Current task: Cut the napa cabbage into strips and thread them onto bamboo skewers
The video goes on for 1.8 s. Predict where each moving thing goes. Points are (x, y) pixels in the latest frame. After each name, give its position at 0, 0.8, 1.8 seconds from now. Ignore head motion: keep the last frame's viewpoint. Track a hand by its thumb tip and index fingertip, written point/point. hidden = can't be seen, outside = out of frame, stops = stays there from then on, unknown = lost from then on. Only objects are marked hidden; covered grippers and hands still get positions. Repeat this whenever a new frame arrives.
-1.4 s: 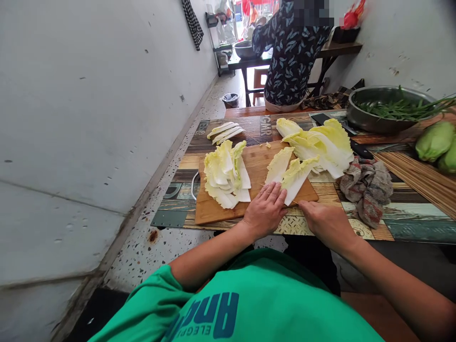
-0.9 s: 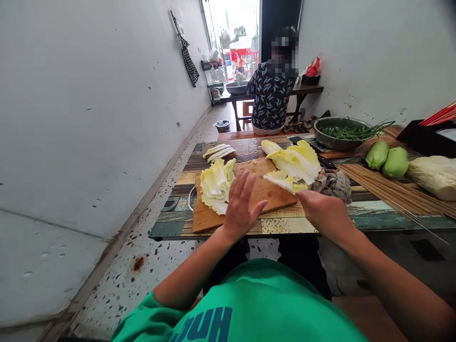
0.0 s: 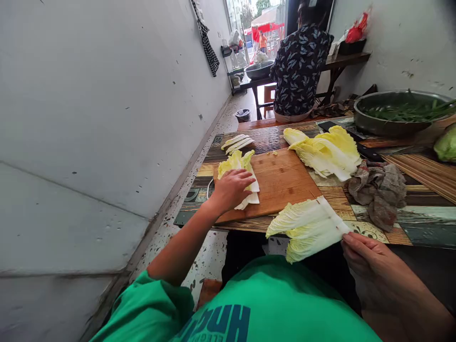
napa cabbage strip: (241, 171) (270, 187) (239, 186)
left hand: (251, 192)/(256, 183) (259, 159)/(258, 161) (249, 184)/(246, 180)

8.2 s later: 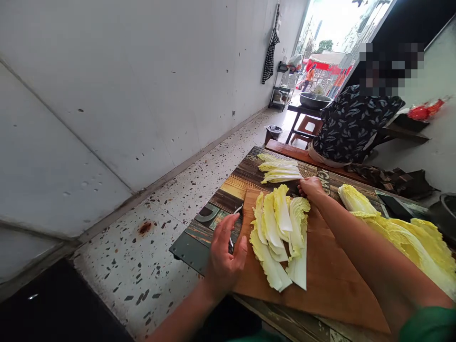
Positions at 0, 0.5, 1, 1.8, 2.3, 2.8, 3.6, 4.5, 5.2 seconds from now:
napa cabbage strip: hidden hidden hidden (305, 251) (363, 310) outside outside outside outside
left hand: (241, 237)/(238, 216) (249, 250)/(247, 230) (296, 286)/(302, 274) (301, 287)/(300, 276) (352, 335)/(356, 319) outside outside (331, 310)/(344, 303) outside
right hand: (291, 176)/(294, 179) (428, 265)/(418, 258) outside outside unknown

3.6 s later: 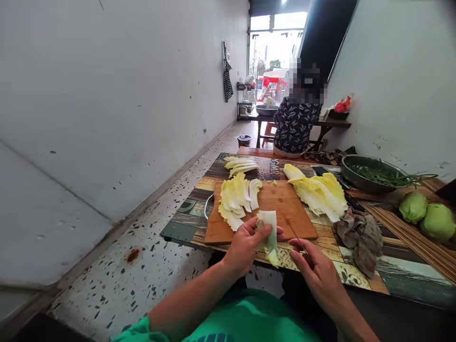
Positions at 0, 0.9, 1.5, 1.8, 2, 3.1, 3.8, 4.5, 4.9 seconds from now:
bamboo skewer: (299, 242) (311, 237) (312, 250) (311, 250) (313, 252) (325, 261) (320, 258) (324, 252) (324, 243)
napa cabbage strip: (269, 235) (263, 236) (267, 245) (269, 246) (270, 247) (280, 246) (283, 249) (306, 257) (311, 255)
left hand: (276, 226)/(276, 227) (258, 220)/(264, 215) (274, 228)/(273, 233) (276, 228)/(276, 234) (278, 230)/(277, 236) (291, 240)/(290, 243) (298, 246)/(297, 253) (298, 245)/(298, 239) (258, 201)/(258, 204)
right hand: (290, 251)/(286, 246) (314, 251)/(304, 231) (321, 259)/(306, 243) (322, 261)/(305, 245) (325, 262)/(308, 247) (334, 271)/(313, 255) (318, 259)/(301, 252) (330, 263)/(318, 260) (333, 265)/(324, 261)

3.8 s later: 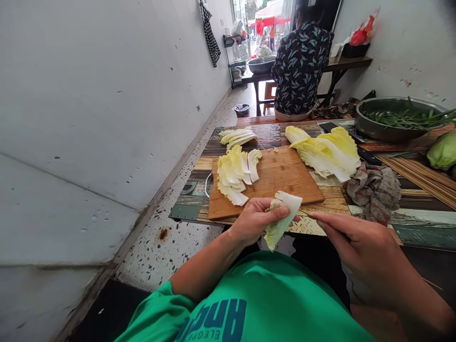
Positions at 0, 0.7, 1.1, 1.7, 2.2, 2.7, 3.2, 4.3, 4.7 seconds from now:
bamboo skewer: (324, 221) (329, 214) (331, 205) (325, 218) (323, 220) (326, 223) (329, 223) (335, 199) (337, 208)
napa cabbage strip: (282, 217) (310, 220) (316, 218) (318, 229) (317, 231) (316, 240) (310, 239) (327, 223) (328, 227)
napa cabbage strip: (254, 164) (254, 164) (257, 163) (270, 201) (267, 202) (272, 202) (285, 210) (314, 206) (317, 208)
napa cabbage strip: hidden hidden hidden hidden hidden hidden hidden (244, 169) (278, 177)
left hand: (296, 212)/(299, 219) (299, 211)/(300, 204) (258, 171)/(259, 174) (278, 185)/(280, 187) (276, 185)/(277, 189) (282, 193)/(283, 196) (295, 202)/(294, 206) (250, 170)/(252, 173) (284, 174)/(281, 175)
right hand: (321, 222)/(303, 217) (336, 225)/(323, 222) (341, 225)/(332, 222) (346, 237)/(332, 233) (345, 238)/(328, 231) (347, 240)/(330, 239) (339, 235)/(320, 232) (354, 225)/(340, 220) (357, 229)/(341, 227)

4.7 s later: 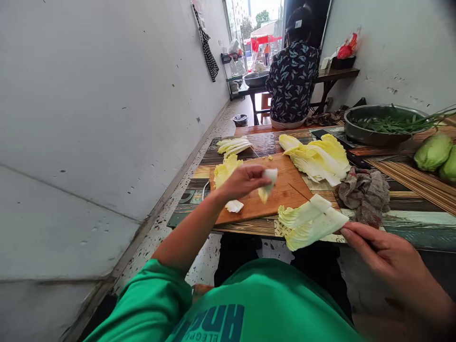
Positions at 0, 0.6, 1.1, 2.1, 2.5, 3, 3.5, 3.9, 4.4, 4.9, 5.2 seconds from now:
bamboo skewer: (324, 211) (315, 222) (316, 223) (315, 220) (305, 214) (320, 201) (322, 207) (315, 213) (315, 217) (311, 214) (309, 212)
napa cabbage strip: (317, 230) (312, 239) (313, 240) (309, 244) (300, 241) (312, 223) (312, 228) (311, 238) (312, 240) stops
napa cabbage strip: (305, 212) (296, 221) (297, 223) (294, 224) (284, 220) (302, 205) (304, 209) (300, 219) (300, 221) (298, 221) (296, 222)
napa cabbage strip: (268, 183) (265, 200) (267, 200) (272, 201) (276, 205) (294, 191) (295, 194) (291, 203) (290, 207) stops
napa cabbage strip: hidden hidden hidden hidden hidden (237, 175) (249, 174) (265, 202) (266, 199) (265, 204) (269, 204)
left hand: (273, 180)/(271, 181) (268, 190)/(269, 190) (271, 193)/(274, 195) (278, 199)/(280, 202) (285, 204)/(284, 209) (238, 178)/(245, 178) (258, 178)/(260, 179) (275, 186)/(274, 186) (276, 188)/(275, 191) (279, 196)/(275, 197) (283, 197)/(281, 197)
right hand: (342, 231)/(329, 230) (337, 241)/(324, 240) (338, 242)/(325, 242) (327, 240)/(322, 245) (316, 233)/(306, 235) (334, 222)/(326, 226) (336, 225)/(326, 229) (333, 234)/(327, 242) (335, 237)/(327, 244) unknown

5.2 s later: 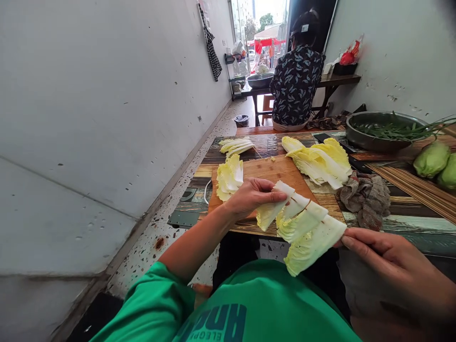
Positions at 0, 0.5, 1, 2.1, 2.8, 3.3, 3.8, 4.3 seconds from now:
bamboo skewer: (313, 214) (309, 216) (315, 190) (292, 202) (290, 202) (290, 200) (303, 139) (242, 116)
napa cabbage strip: (315, 244) (310, 246) (320, 216) (297, 185) (295, 187) (296, 185) (293, 152) (236, 122)
napa cabbage strip: (303, 222) (299, 223) (305, 199) (288, 180) (287, 180) (288, 177) (286, 145) (229, 117)
napa cabbage strip: (293, 208) (289, 211) (292, 190) (280, 177) (280, 178) (280, 175) (278, 139) (223, 114)
napa cabbage strip: (274, 204) (272, 207) (277, 189) (271, 181) (270, 182) (271, 178) (271, 135) (218, 112)
left hand: (289, 198)/(286, 198) (285, 199)/(284, 199) (281, 191)/(284, 159) (288, 212)/(284, 192) (287, 212)/(283, 192) (288, 217)/(287, 196) (225, 204)/(214, 187) (216, 204)/(212, 189)
right hand: (339, 245)/(324, 242) (335, 241)/(323, 245) (346, 208)/(334, 208) (309, 211)/(298, 204) (303, 210)/(294, 203) (305, 209)/(296, 205) (312, 147)/(309, 152) (243, 120)/(247, 125)

